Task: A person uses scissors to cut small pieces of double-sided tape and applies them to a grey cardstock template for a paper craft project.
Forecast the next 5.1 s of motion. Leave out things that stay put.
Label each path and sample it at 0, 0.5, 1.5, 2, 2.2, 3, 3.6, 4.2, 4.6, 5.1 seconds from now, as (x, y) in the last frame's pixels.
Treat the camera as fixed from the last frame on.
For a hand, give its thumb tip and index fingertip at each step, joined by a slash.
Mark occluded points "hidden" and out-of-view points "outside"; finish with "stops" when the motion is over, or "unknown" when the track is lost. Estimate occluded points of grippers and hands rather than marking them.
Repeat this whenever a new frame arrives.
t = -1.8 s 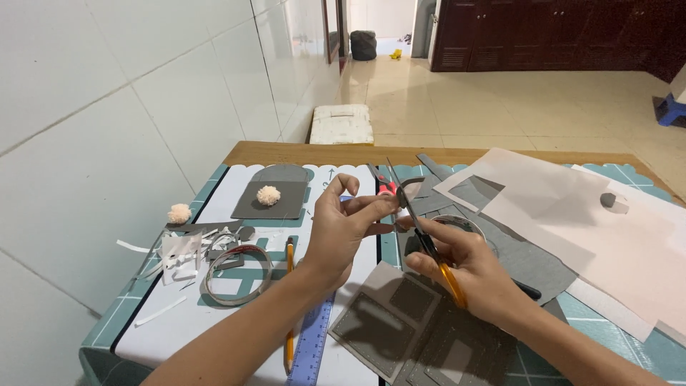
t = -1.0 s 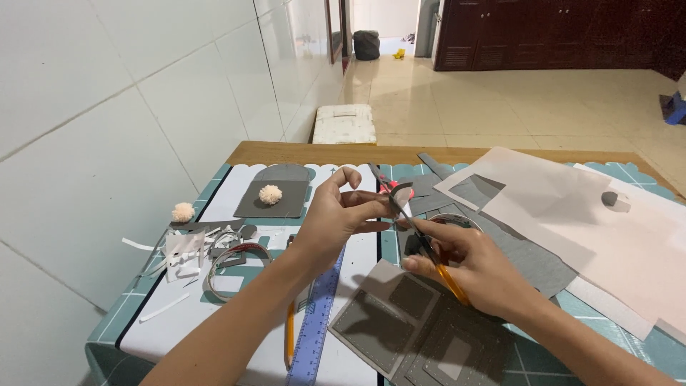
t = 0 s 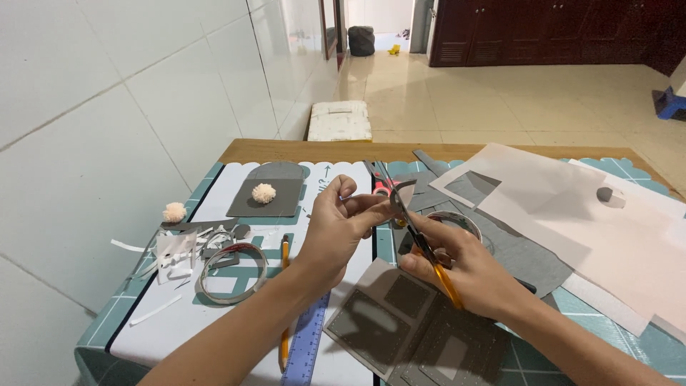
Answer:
scissors with orange and black handles: (420, 241) (420, 240) (420, 241) (420, 241) (420, 242) (434, 226) (422, 236) stops
small round grey cardstock piece with translucent centre: (396, 207) (396, 208) (394, 205) (395, 204) (395, 204) (368, 162) (363, 159) (374, 167) (389, 183) (371, 181)
left hand: (391, 208)/(352, 200) (391, 205)/(353, 199) (386, 199)/(350, 195) (386, 199)/(352, 196) (387, 197)/(351, 196) (349, 169)/(313, 172) (346, 167)/(314, 169) (356, 177)/(344, 157) (379, 184)/(382, 173) (362, 173)/(370, 166)
right hand: (402, 254)/(396, 211) (400, 251)/(384, 212) (404, 251)/(384, 212) (400, 252)/(381, 207) (400, 252)/(383, 206) (416, 242)/(401, 211) (411, 245)/(385, 229) (411, 248)/(387, 221) (404, 256)/(389, 225) (405, 254)/(387, 225)

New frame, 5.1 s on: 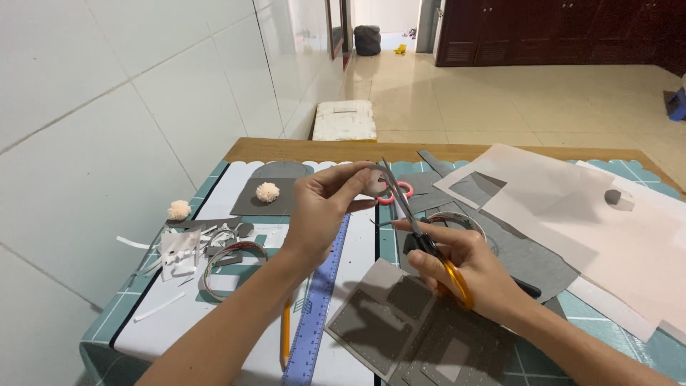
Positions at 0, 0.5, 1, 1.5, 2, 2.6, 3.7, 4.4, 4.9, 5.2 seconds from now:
small round grey cardstock piece with translucent centre: (375, 181) (372, 180) (367, 174) (370, 187) (373, 192) (375, 196) (379, 205) (394, 187) (392, 195) (392, 194)
left hand: (367, 173)/(375, 166) (371, 175)/(362, 170) (359, 168)/(358, 157) (365, 177)/(368, 167) (369, 180)/(373, 173) (372, 184)/(378, 175) (380, 202)/(346, 163) (384, 180)/(382, 170) (388, 188)/(395, 180) (390, 189)/(395, 180)
right hand: (409, 255)/(391, 225) (403, 261)/(392, 227) (402, 264)/(393, 229) (413, 260)/(391, 231) (407, 263)/(390, 231) (411, 264)/(392, 232) (413, 271)/(398, 233) (421, 258)/(406, 223) stops

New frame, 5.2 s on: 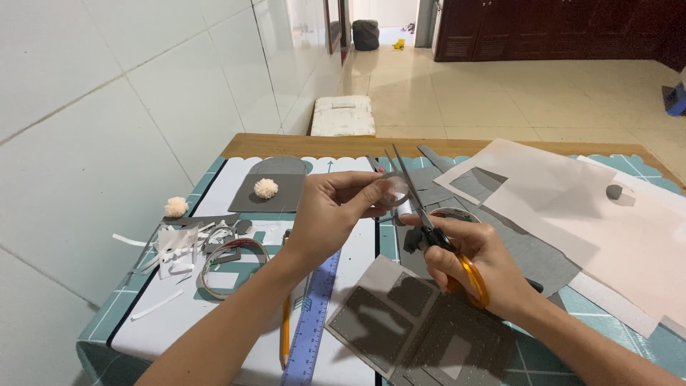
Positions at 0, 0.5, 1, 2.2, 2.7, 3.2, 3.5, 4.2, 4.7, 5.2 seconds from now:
left hand: (391, 184)/(396, 175) (383, 182)/(391, 179) (379, 178)/(390, 176) (380, 183)/(391, 184) (382, 187)/(390, 188) (382, 181)/(390, 186) (379, 179)/(388, 176) (381, 181)/(389, 180) stops
right hand: (424, 252)/(405, 221) (420, 252)/(399, 226) (424, 255)/(397, 226) (414, 260)/(396, 227) (413, 262)/(395, 229) (414, 257)/(394, 227) (418, 253)/(397, 223) (415, 254)/(396, 225) (417, 258)/(396, 228) (411, 260)/(394, 228)

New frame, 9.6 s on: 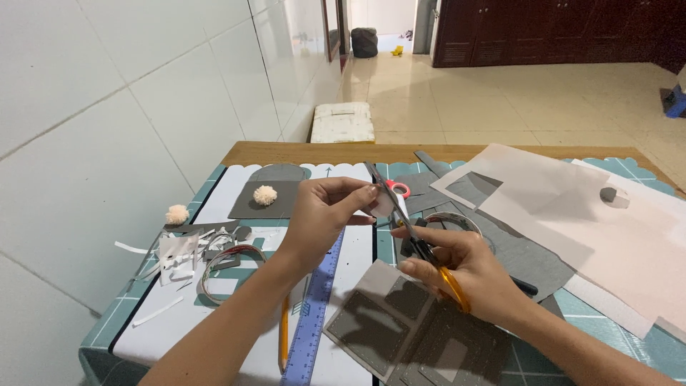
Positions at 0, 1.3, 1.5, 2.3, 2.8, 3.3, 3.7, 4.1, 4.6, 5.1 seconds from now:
left hand: (374, 189)/(381, 192) (377, 187)/(381, 181) (375, 184)/(379, 177) (380, 189)/(386, 181) (378, 188)/(386, 182) (388, 198)/(389, 187) (385, 193)/(391, 188) (386, 194)/(390, 201) (371, 180)/(380, 181) (373, 185)/(381, 183)
right hand: (401, 263)/(389, 237) (412, 262)/(399, 227) (409, 265)/(398, 230) (416, 260)/(399, 226) (418, 258)/(394, 233) (406, 259)/(392, 232) (410, 258)/(391, 234) (413, 256)/(391, 235) (407, 261)/(393, 234) (413, 261)/(392, 236)

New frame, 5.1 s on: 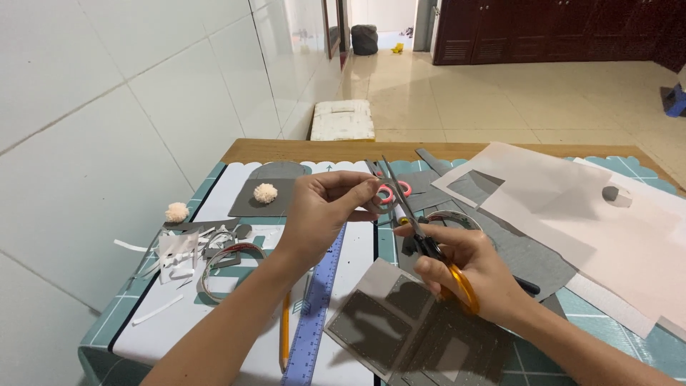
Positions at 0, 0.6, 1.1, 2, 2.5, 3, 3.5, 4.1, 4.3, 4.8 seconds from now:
left hand: (375, 183)/(383, 181) (388, 192)/(387, 177) (381, 190)/(385, 179) (373, 181)/(381, 173) (378, 186)/(383, 178) (376, 186)/(380, 178) (377, 188)/(383, 184) (378, 187)/(384, 186) (377, 188)/(382, 185) (373, 186)/(357, 178)

